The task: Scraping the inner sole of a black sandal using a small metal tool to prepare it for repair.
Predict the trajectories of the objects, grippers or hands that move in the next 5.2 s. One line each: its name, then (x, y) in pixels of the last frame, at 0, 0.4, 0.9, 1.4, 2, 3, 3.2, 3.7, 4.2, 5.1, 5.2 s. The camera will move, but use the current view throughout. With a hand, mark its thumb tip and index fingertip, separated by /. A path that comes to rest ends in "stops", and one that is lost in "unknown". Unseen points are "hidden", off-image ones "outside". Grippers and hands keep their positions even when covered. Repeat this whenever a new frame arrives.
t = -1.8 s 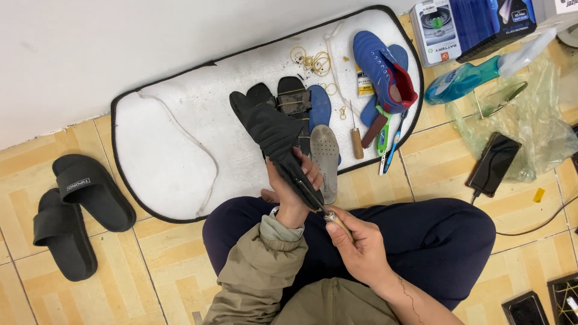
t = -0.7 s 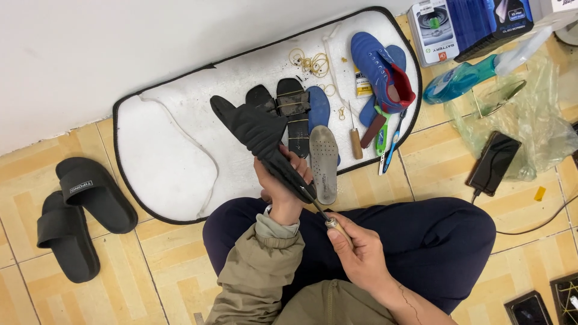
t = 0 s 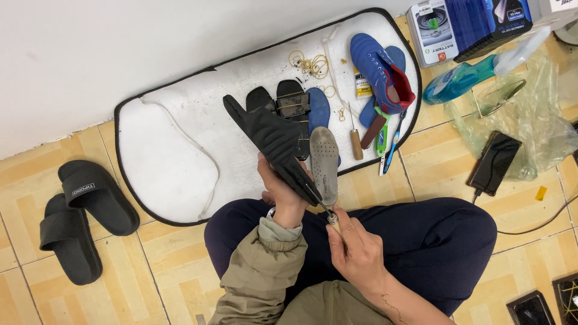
black sandal with ribbed strap: (274, 146) (261, 144) (270, 144) (263, 141) (273, 142) (272, 144) (265, 144) (273, 146) (272, 147) (274, 144) (262, 143)
left hand: (264, 154)/(291, 172) (258, 153)/(283, 161) (265, 154)/(290, 163) (257, 151)/(282, 166) (264, 150)/(286, 167) (264, 151)/(290, 171) (259, 154)/(287, 157) (271, 156)/(297, 156) (271, 160)/(299, 158) (269, 154)/(296, 158) (261, 153)/(287, 153)
right hand: (329, 228)/(336, 207) (332, 237)/(338, 215) (332, 232)/(338, 212) (333, 235)/(339, 214) (334, 230)/(338, 210) (337, 234)/(340, 213) (337, 236)/(338, 216) (336, 229)/(329, 210) (337, 228)/(324, 212) (332, 228)/(326, 208) (335, 234)/(328, 214)

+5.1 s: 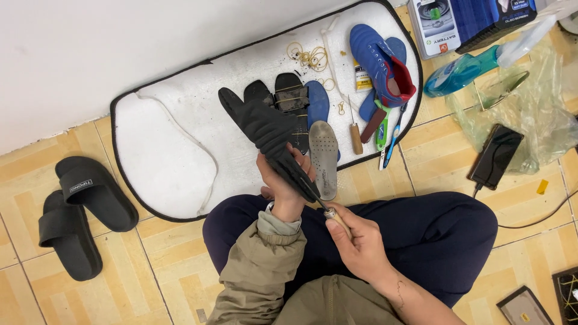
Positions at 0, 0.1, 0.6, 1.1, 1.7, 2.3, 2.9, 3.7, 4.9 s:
black sandal with ribbed strap: (270, 139) (258, 138) (267, 141) (251, 141) (249, 143) (234, 140) (250, 140) (265, 142) (269, 141)
left hand: (265, 149)/(293, 152) (257, 148)/(283, 148) (265, 154)/(292, 152) (249, 157)/(280, 151) (246, 156)/(281, 167) (230, 154)/(261, 165) (243, 153)/(274, 165) (261, 151)/(285, 165) (264, 152)/(292, 151)
right hand: (329, 224)/(323, 203) (332, 229)/(325, 209) (325, 222)/(322, 201) (325, 234)/(318, 214) (319, 225)/(324, 202) (321, 224)/(326, 206) (325, 221)/(331, 204) (324, 218)/(326, 195) (330, 228)/(332, 205)

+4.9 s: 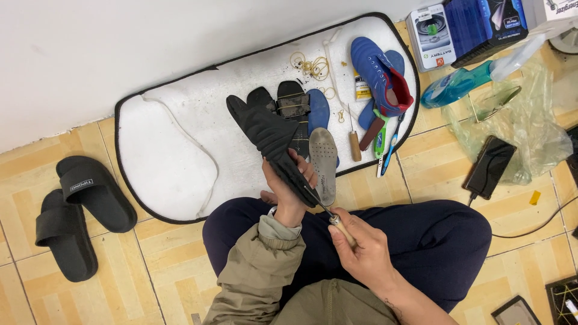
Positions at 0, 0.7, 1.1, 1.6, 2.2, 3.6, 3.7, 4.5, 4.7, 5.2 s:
black sandal with ribbed strap: (274, 144) (265, 142) (273, 146) (269, 143) (256, 145) (267, 146) (264, 144) (266, 144) (266, 143) (258, 139)
metal scraping tool with wooden handle: (334, 218) (331, 221) (327, 216) (331, 214) (337, 226) (327, 216) (323, 212) (327, 214) (321, 216) (325, 224)
left hand: (268, 156)/(296, 155) (263, 153)/(288, 154) (271, 156)/(299, 157) (262, 153)/(289, 155) (257, 156)/(282, 155) (265, 160)/(293, 157) (262, 157)/(288, 157) (263, 155)/(290, 159) (264, 157)/(290, 157) (253, 151)/(281, 153)
right hand: (332, 230)/(334, 208) (331, 232)/(329, 211) (327, 226)/(322, 208) (329, 227)/(333, 204) (336, 237)/(334, 215) (325, 227)/(328, 206) (322, 224)/(325, 202) (328, 224)/(322, 207) (319, 224)/(323, 204) (324, 235)/(320, 215)

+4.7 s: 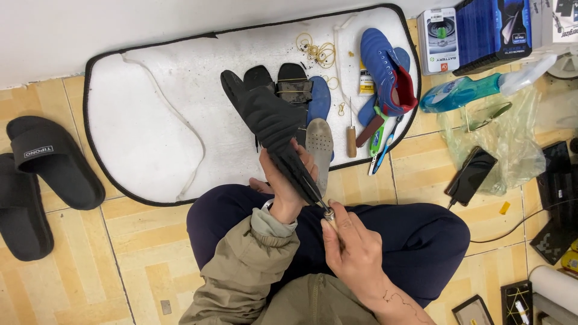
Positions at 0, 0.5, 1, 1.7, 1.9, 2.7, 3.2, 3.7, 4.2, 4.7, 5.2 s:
black sandal with ribbed strap: (273, 130) (265, 125) (275, 130) (272, 129) (273, 129) (279, 130) (275, 128) (279, 131) (277, 127) (286, 124) (287, 126)
left hand: (268, 144)/(297, 148) (258, 137)/(289, 143) (270, 147)/(301, 146) (269, 145)/(298, 145) (269, 145)/(298, 145) (273, 147)/(303, 147) (269, 139)/(295, 148) (274, 144)/(301, 151) (270, 137)/(292, 161) (269, 134)/(298, 151) (276, 136)/(295, 156)
right hand: (325, 224)/(332, 203) (330, 235)/(325, 213) (329, 230)/(319, 211) (329, 225)/(319, 205) (328, 225)/(317, 205) (328, 226)/(319, 208) (327, 229)/(326, 204) (328, 227)/(325, 206) (326, 219)/(332, 199) (331, 228)/(338, 208) (328, 221)/(335, 202)

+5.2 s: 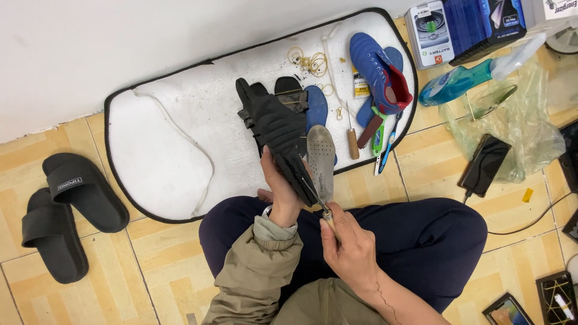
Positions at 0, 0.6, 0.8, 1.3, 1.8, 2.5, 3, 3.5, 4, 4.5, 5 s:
black sandal with ribbed strap: (278, 136) (282, 137) (267, 137) (267, 139) (282, 141) (277, 143) (270, 141) (269, 142) (193, 160) (172, 180) (173, 180)
metal scraping tool with wooden handle: (327, 214) (333, 215) (336, 220) (326, 218) (328, 208) (326, 211) (328, 220) (326, 212) (279, 217) (262, 224) (262, 225)
left hand: (269, 147)/(289, 164) (269, 147)/(294, 165) (261, 147)/(284, 164) (264, 152)/(291, 153) (272, 150)/(289, 169) (272, 152)/(288, 174) (265, 151)/(282, 166) (266, 150)/(285, 167) (200, 174)/(229, 168) (182, 195)/(210, 184) (181, 196)/(210, 187)
right hand: (323, 223)/(329, 204) (330, 223)/(336, 206) (334, 230)/(339, 210) (324, 229)/(327, 209) (323, 218)/(327, 197) (325, 222)/(327, 202) (327, 231)/(328, 209) (324, 218)/(328, 199) (280, 227)/(277, 208) (265, 231)/(259, 214) (263, 232)/(254, 226)

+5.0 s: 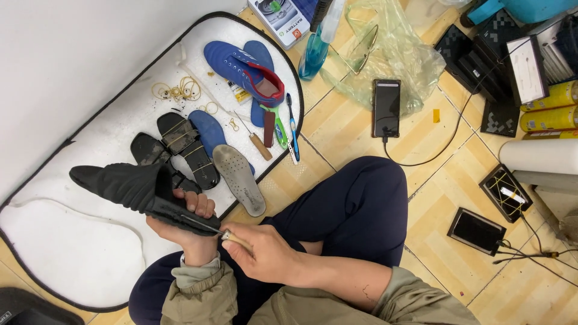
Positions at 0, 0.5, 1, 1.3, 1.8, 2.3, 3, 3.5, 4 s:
black sandal with ribbed strap: (144, 194) (220, 145) (252, 143) (250, 144) (253, 146) (255, 145) (291, 167) (212, 160) (221, 167)
metal scraping tool with wooden handle: (226, 235) (291, 213) (307, 210) (307, 210) (308, 208) (317, 216) (337, 227) (329, 209) (291, 186)
left hand: (154, 209)/(182, 198) (222, 158)/(247, 155) (250, 153)/(273, 157) (247, 153)/(267, 169) (251, 155)/(276, 159) (242, 159)/(269, 157) (269, 177)/(279, 147) (242, 167)/(238, 146) (240, 162)/(239, 155)
right hand: (225, 242)/(218, 236) (292, 224)/(286, 205) (306, 221)/(305, 203) (306, 221)/(306, 201) (306, 217)/(301, 201) (318, 227)/(312, 209) (343, 239)/(333, 232) (305, 210)/(308, 203) (269, 186)/(272, 187)

